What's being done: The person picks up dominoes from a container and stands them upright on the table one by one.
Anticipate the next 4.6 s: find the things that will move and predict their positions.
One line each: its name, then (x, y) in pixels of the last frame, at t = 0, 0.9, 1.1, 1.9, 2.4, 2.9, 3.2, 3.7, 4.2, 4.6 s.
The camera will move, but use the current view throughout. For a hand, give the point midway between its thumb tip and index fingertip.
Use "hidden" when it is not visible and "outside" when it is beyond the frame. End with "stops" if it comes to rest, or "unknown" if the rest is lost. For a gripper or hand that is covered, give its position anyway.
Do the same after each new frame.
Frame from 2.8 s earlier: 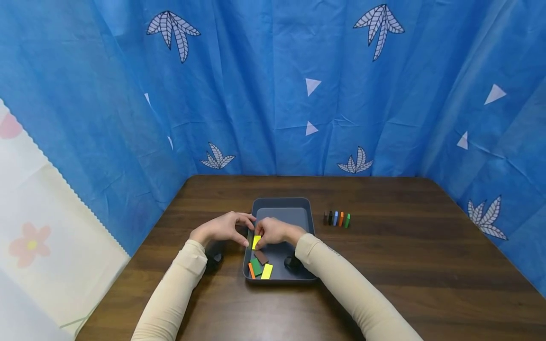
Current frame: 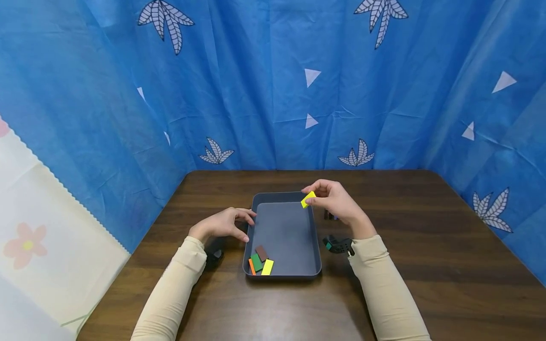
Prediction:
yellow domino: (308, 200) (349, 192) (353, 198) (358, 214) (356, 217) stops
right hand: (306, 198) (346, 188) (353, 192) (356, 212) (354, 215) (353, 218) (352, 219) (352, 220) (362, 202) (307, 200)

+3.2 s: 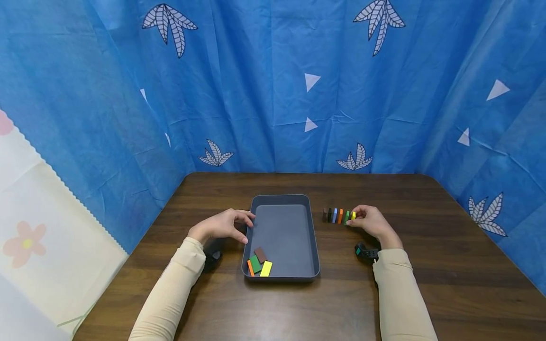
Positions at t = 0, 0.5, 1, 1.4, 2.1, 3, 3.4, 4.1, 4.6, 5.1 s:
right hand: (350, 221) (351, 222) (361, 205) (306, 201) (260, 247) (255, 271) (255, 271) (257, 271) (257, 270) (259, 278)

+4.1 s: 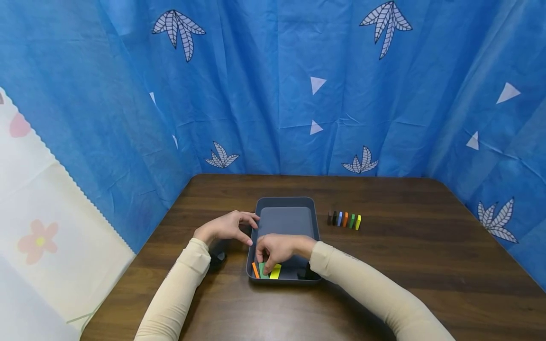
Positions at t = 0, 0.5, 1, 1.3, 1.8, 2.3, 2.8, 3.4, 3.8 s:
green domino: (263, 271) (264, 271) (264, 274) (264, 273) (268, 259) (281, 236) (303, 219) (334, 207) (358, 204)
right hand: (261, 273) (262, 271) (263, 280) (263, 279) (266, 261) (278, 236) (299, 218) (335, 202) (358, 200)

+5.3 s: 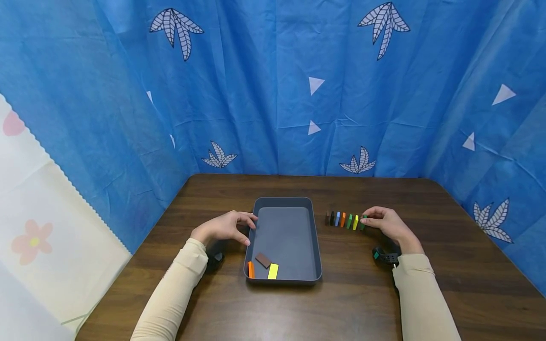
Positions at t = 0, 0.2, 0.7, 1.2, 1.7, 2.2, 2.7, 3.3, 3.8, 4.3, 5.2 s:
right hand: (363, 220) (362, 220) (361, 221) (361, 221) (371, 206) (353, 191) (299, 209) (259, 234) (256, 252) (258, 260) (261, 264)

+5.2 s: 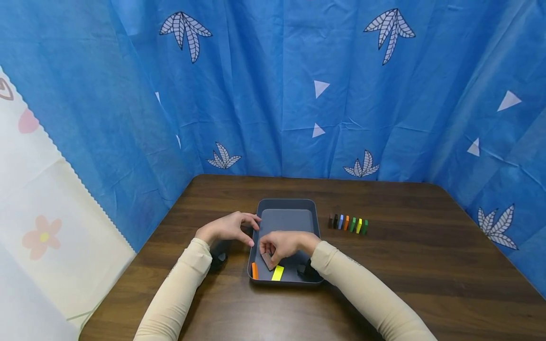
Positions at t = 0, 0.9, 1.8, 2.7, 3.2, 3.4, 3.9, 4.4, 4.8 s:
brown domino: (268, 261) (271, 260) (282, 242) (311, 226) (332, 216) (338, 214) (355, 207) (362, 206) (373, 204)
right hand: (265, 265) (264, 259) (281, 243) (315, 224) (337, 216) (345, 214) (362, 210) (368, 206) (375, 203)

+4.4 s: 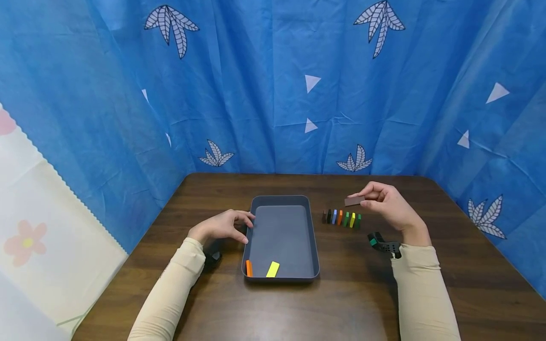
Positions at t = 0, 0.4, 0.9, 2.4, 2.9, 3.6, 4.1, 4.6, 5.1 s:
brown domino: (354, 201) (364, 199) (367, 204) (365, 220) stops
right hand: (360, 201) (366, 198) (371, 201) (367, 217) (365, 218) (364, 218) (363, 219) (366, 217) (364, 201)

